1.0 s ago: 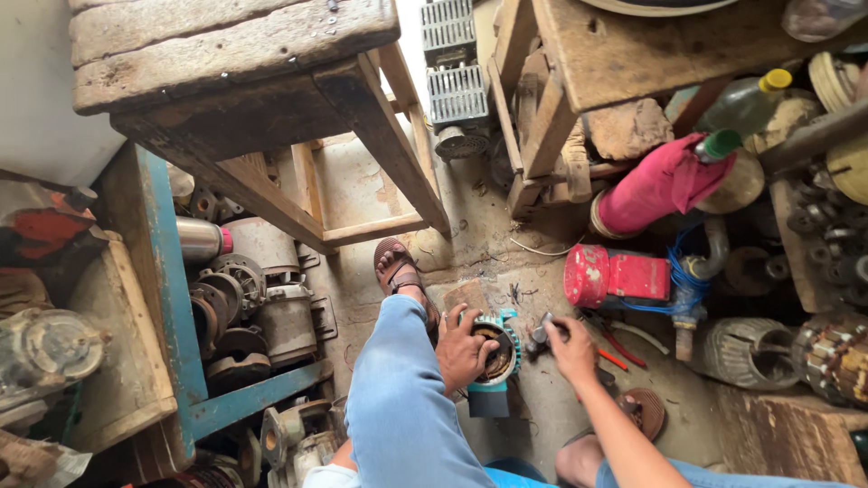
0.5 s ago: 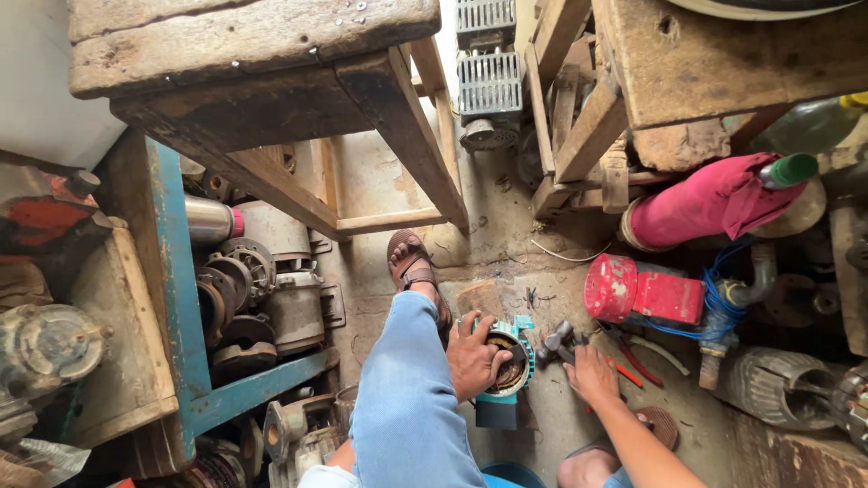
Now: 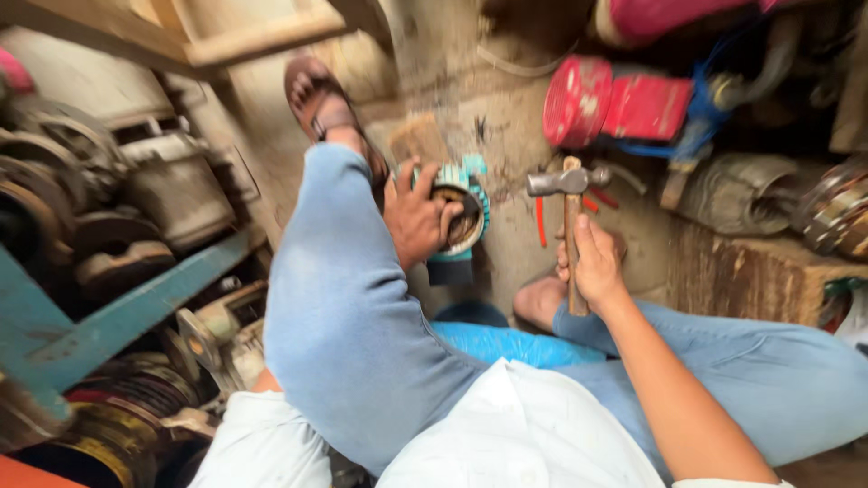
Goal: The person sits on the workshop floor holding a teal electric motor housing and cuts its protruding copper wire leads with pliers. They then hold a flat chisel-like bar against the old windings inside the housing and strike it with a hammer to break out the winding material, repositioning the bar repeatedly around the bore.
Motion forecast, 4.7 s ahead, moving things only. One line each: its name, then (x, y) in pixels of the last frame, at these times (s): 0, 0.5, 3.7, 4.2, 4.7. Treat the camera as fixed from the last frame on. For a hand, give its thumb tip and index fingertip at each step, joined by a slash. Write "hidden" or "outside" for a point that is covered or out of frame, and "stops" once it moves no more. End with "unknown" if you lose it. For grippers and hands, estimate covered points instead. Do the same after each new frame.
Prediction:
ball-peen hammer with wooden handle: (572, 217) hidden (528, 229) (531, 236) (520, 242)
left hand: (466, 204)/(448, 203) (466, 211)/(450, 210) (470, 213)/(452, 216) (463, 223)/(455, 218) (454, 228)/(445, 218)
right hand: (586, 208)/(561, 228) (637, 190)/(623, 201) (547, 248)/(556, 260) (534, 266)/(538, 273) (532, 248)/(538, 255)

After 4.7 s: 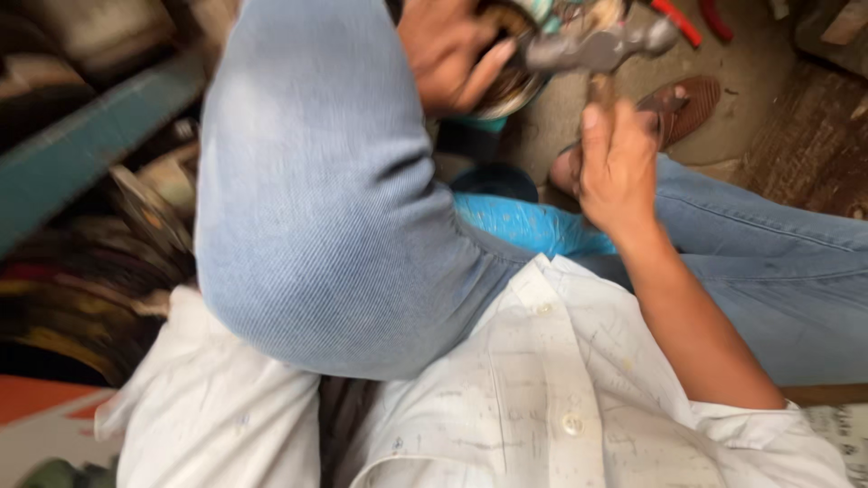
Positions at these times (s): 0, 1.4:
ball-peen hammer with wooden handle: (601, 84) (653, 15)
left hand: (507, 53)/(493, 36) (490, 22)/outside
right hand: (621, 95)/(620, 107) (629, 23)/(660, 23)

